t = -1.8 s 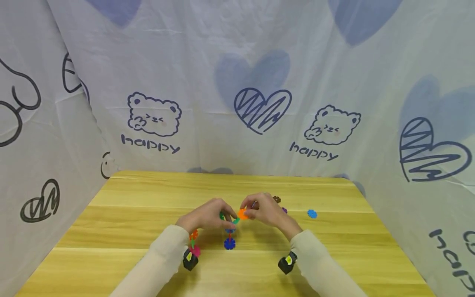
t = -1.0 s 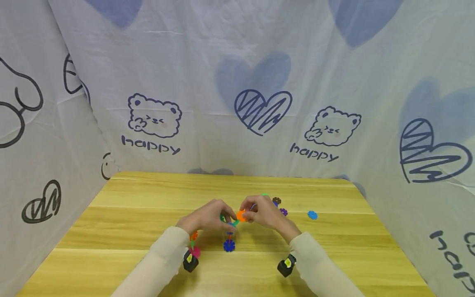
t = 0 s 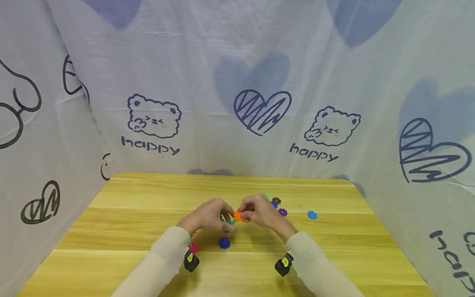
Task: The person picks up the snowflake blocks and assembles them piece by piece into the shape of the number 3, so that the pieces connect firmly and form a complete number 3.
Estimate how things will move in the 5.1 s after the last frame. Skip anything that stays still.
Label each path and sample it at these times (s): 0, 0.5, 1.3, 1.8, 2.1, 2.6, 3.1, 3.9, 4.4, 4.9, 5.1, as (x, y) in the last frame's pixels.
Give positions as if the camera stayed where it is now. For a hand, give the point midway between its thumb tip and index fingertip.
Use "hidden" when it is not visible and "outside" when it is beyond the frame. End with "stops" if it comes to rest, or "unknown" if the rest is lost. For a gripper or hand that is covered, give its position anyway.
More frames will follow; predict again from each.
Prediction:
purple snowflake block: (283, 212) (283, 212) (283, 212) (283, 212) (283, 212) (283, 212) (283, 212) (282, 212) (283, 211) (272, 209) (267, 208)
left hand: (234, 220) (231, 222) (232, 215) (235, 216) (237, 212) (233, 208) (232, 210) stops
right hand: (237, 211) (236, 210) (238, 209) (235, 207) (237, 205) (260, 192) (273, 200) (276, 207) (277, 209) (267, 204) (262, 204)

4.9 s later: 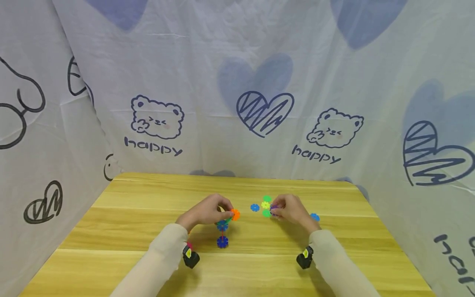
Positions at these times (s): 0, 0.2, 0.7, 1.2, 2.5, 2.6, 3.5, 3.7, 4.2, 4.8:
purple snowflake block: (274, 210) (269, 210) (262, 210) (253, 210) (247, 210) (247, 210) (244, 211) stops
right hand: (269, 206) (264, 205) (257, 204) (250, 204) (245, 207) (244, 207) (244, 208) (242, 209) stops

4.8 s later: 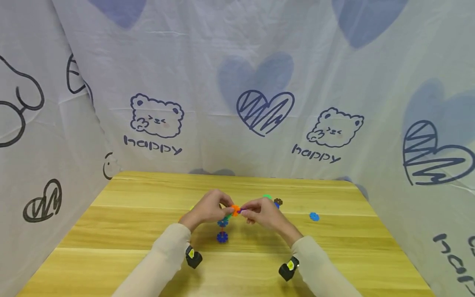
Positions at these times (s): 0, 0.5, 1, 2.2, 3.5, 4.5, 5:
multicolored snowflake block assembly: (221, 223) (216, 227) stops
light green snowflake block: hidden hidden (266, 213) (267, 214) (260, 210) (251, 209) (248, 210)
right hand: (239, 208) (239, 207) (258, 197) (263, 211) (257, 204) (248, 203) (246, 204)

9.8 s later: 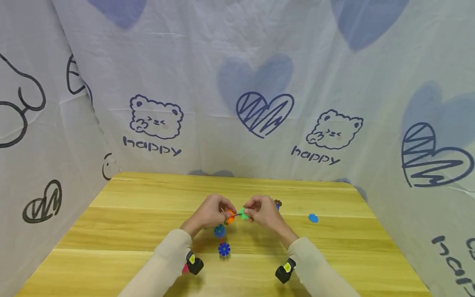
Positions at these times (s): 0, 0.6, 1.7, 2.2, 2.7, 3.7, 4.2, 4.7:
multicolored snowflake block assembly: (214, 231) (212, 234) (209, 236) stops
light green snowflake block: (243, 214) (241, 206) (236, 204) stops
left hand: (231, 211) (235, 203) stops
right hand: (242, 207) (242, 201) (256, 200) (252, 205) (250, 206) (250, 207) (250, 204) (251, 203)

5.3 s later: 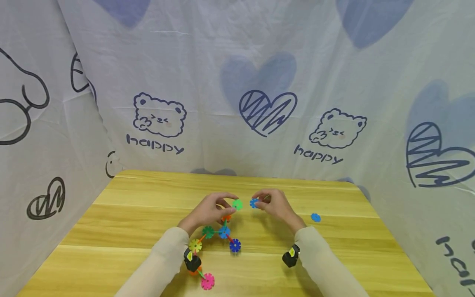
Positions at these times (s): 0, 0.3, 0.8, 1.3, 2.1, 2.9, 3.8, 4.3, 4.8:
orange snowflake block: (226, 218) (226, 216) (226, 216) (227, 216) (228, 215) (229, 214) (224, 211) stops
light green snowflake block: (237, 205) (238, 203) (238, 202) (239, 202) (239, 201) (240, 200) (230, 194) stops
light blue snowflake block: (255, 203) (252, 203) (248, 201) (246, 202) (245, 201) (245, 200) (239, 194) (238, 194) (238, 190)
left hand: (236, 202) (236, 200) (236, 199) (236, 199) (237, 198) (240, 196) (236, 193) (236, 193) (235, 189)
right hand: (251, 199) (249, 198) (245, 198) (245, 200) (243, 199) (245, 197) (269, 200) stops

